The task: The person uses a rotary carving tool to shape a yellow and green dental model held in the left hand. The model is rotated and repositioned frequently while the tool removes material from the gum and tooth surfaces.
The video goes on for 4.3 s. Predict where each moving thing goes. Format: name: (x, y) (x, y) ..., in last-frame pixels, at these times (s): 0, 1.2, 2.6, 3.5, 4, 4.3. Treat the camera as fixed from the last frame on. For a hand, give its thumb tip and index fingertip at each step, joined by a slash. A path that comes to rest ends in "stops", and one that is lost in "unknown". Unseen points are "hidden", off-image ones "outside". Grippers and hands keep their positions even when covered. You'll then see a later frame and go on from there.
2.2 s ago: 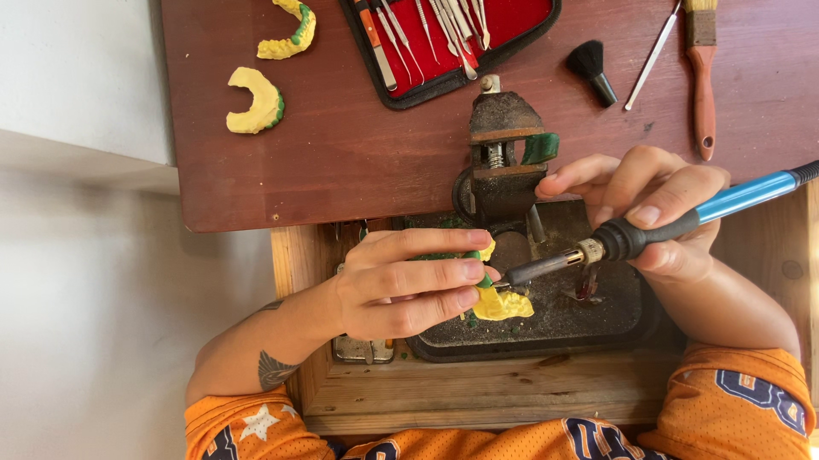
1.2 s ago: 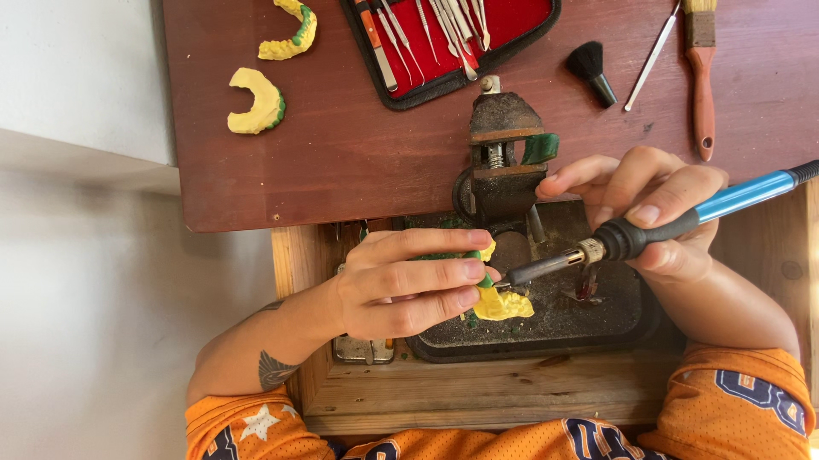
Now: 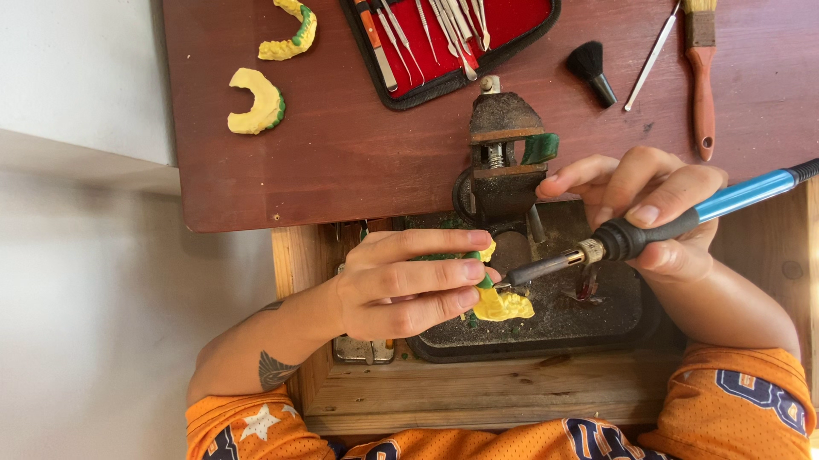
yellow dental model with green wax: (490, 287) (460, 270) (465, 223) (465, 226) stops
blue-handled soldering iron: (655, 227) (672, 214) (702, 115) stops
left hand: (475, 284)/(472, 298) (472, 270)/(450, 234) (474, 237)/(472, 183) (474, 236)/(474, 192) stops
right hand: (650, 256)/(644, 224) (671, 240)/(657, 207) (710, 113)/(697, 105) stops

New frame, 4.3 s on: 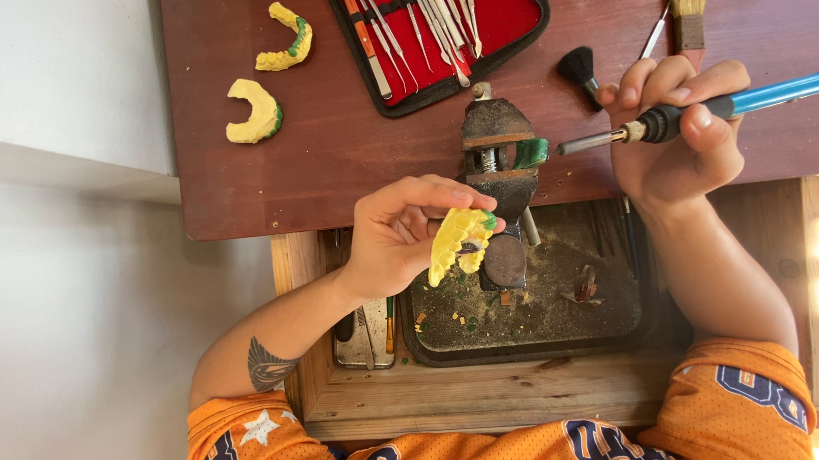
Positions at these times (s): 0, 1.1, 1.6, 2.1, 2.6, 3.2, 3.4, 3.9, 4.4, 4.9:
yellow dental model with green wax: (458, 235) (484, 291) (482, 287) (478, 289) stops
blue-handled soldering iron: (686, 118) (656, 222) (653, 221) (651, 222) stops
left hand: (467, 243)/(466, 203) (468, 288)/(468, 292) (469, 288)/(471, 291) (465, 284)/(469, 277) stops
right hand: (691, 118)/(686, 107) (659, 244)/(652, 210) (655, 242)/(651, 211) (655, 245)/(651, 212) (652, 247)/(651, 216) (648, 249)/(649, 217) (649, 249)/(648, 220) (649, 249)/(648, 218) (648, 251)/(652, 223) (648, 253)/(652, 225)

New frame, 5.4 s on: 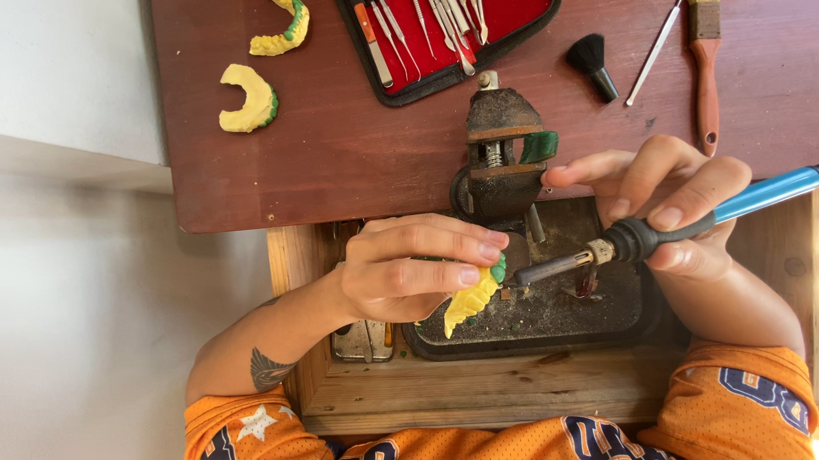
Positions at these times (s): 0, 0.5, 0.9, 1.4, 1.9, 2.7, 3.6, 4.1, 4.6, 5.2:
yellow dental model with green wax: (479, 290) (480, 290) (480, 291) (478, 291) (451, 256) (468, 231) (474, 233) (475, 231) (477, 239) (481, 240)
blue-handled soldering iron: (664, 230) (664, 230) (665, 230) (671, 227) (711, 168) (711, 107) (707, 111) (707, 110) (711, 132) (654, 190)
left hand: (466, 288)/(472, 276) (472, 291)/(475, 279) (471, 287)/(475, 280) (467, 287)/(471, 280) (472, 276)/(456, 225) (481, 250)/(472, 199) (481, 250)/(470, 206) (480, 248)/(470, 204) (484, 255)/(464, 213) (487, 259)/(460, 219)
right hand: (663, 254)/(670, 230) (660, 255)/(670, 227) (665, 257)/(671, 229) (671, 253)/(672, 223) (731, 187)/(691, 152) (716, 102)/(702, 92) (712, 109)/(704, 98) (714, 107)/(706, 96) (716, 140)/(707, 116) (645, 215)/(658, 179)

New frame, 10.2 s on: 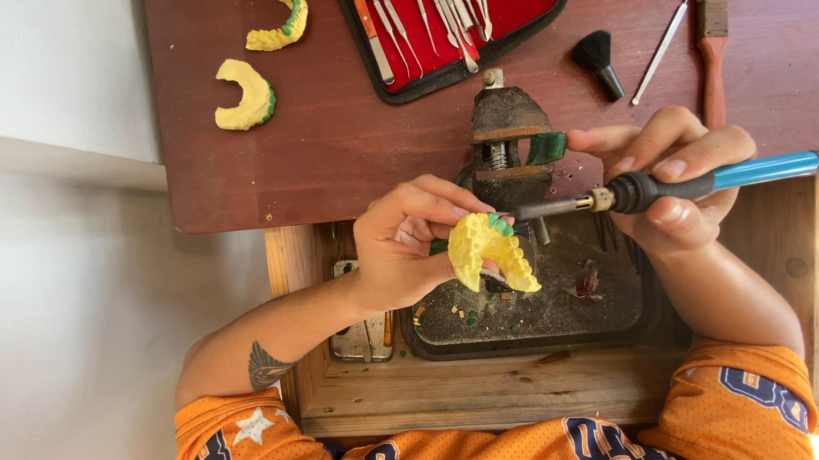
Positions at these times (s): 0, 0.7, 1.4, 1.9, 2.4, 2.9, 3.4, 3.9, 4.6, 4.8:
yellow dental model with green wax: (485, 245) (468, 259) (485, 312) (481, 320) (482, 317) (482, 252) (481, 242) (484, 241) (488, 244) (490, 244)
blue-handled soldering iron: (665, 188) (700, 158) (712, 144) (714, 143) (719, 143) (722, 125) (721, 124) (726, 121) stops
left hand: (478, 263)/(460, 220) (454, 284)/(469, 219) (500, 317)/(439, 295) (497, 320)/(448, 309) (495, 316)/(445, 296) (482, 270)/(461, 218) (474, 254)/(470, 211) (487, 263)/(478, 205) (493, 262)/(485, 211) (493, 262)/(484, 210)
right hand: (659, 210)/(673, 176) (704, 169)/(706, 145) (717, 150)/(721, 128) (719, 150)/(723, 129) (728, 151)/(725, 131) (728, 124)/(726, 109) stops

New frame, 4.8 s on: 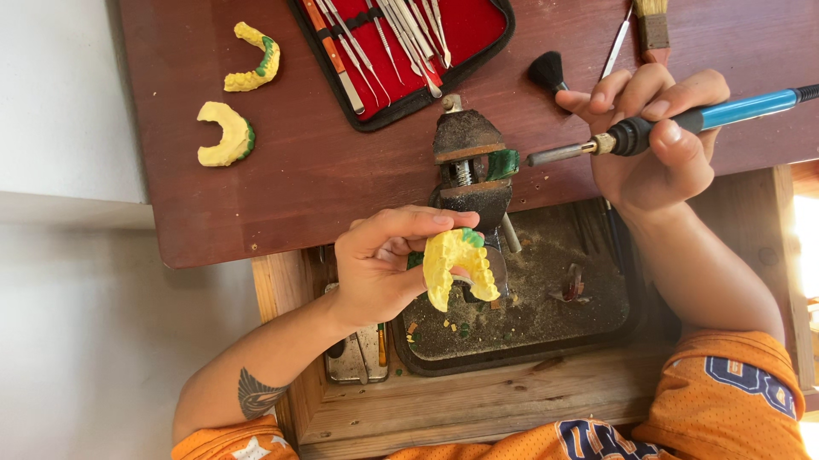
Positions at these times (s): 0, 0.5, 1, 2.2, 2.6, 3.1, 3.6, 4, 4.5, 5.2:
blue-handled soldering iron: (663, 128) (671, 151) (622, 192) (614, 196) stops
right hand: (659, 129)/(658, 115) (671, 158)/(666, 136) (614, 217)/(617, 185) (610, 219)/(611, 188) (608, 218)/(612, 188) stops

